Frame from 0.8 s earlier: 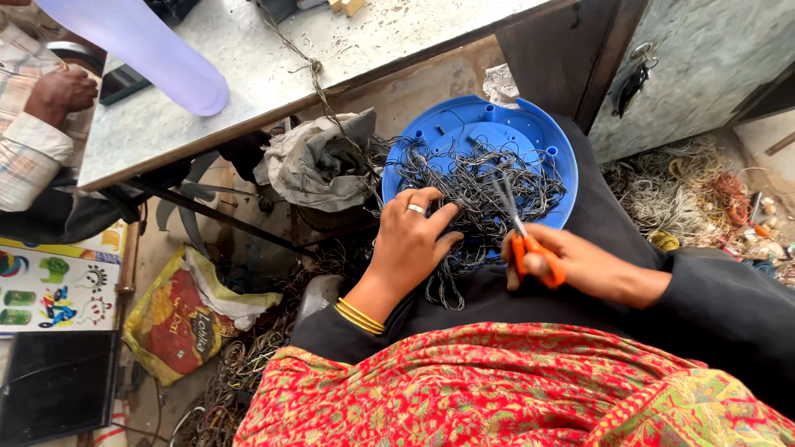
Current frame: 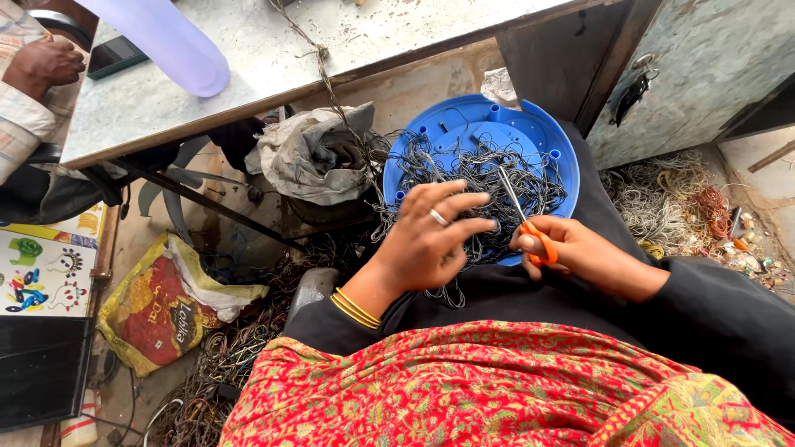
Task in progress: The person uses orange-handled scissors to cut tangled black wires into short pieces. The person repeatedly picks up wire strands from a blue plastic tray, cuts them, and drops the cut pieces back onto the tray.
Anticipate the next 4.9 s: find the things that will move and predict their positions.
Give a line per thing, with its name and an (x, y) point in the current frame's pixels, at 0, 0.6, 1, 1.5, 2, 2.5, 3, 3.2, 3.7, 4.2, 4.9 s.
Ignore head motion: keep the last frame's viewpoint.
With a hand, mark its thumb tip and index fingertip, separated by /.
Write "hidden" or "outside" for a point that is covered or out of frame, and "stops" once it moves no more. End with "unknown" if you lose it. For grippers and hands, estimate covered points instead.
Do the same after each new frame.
orange-handled scissors: (527, 225) (518, 233) (512, 247) (507, 258) (518, 243) (525, 234) (514, 263) (513, 273) (536, 208) (531, 211) (510, 252)
left hand: (457, 241)/(484, 223) (475, 235)/(475, 201) (460, 221)/(471, 188) (452, 212)/(452, 200) (474, 230)/(477, 220) (411, 182)/(413, 175) (418, 184)/(406, 177) (417, 202)/(398, 198) (461, 231)/(467, 219) (469, 219)/(451, 202) (464, 212)/(452, 207)
right hand: (523, 237)/(514, 248) (516, 253)/(509, 260) (515, 277)/(506, 276) (525, 282)/(499, 290) (547, 251)/(500, 278) (527, 248)/(513, 263) (520, 290)/(513, 292) (518, 295)/(518, 299) (534, 212)/(522, 231) (530, 222)/(521, 238) (521, 259)/(507, 280)

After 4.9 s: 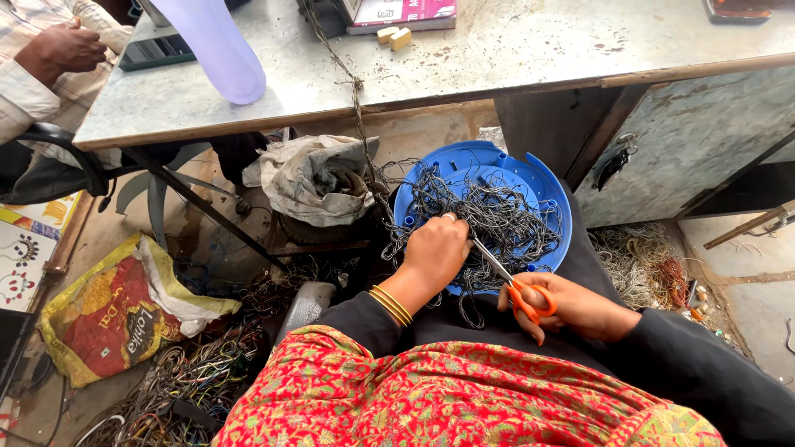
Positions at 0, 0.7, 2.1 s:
orange-handled scissors: (512, 283) (503, 275) (518, 265)
left hand: (470, 243)/(459, 237) (467, 224)/(466, 216) (477, 228)/(479, 228)
right hand: (524, 289)/(506, 310) (513, 282)/(499, 304) (525, 272)/(510, 293)

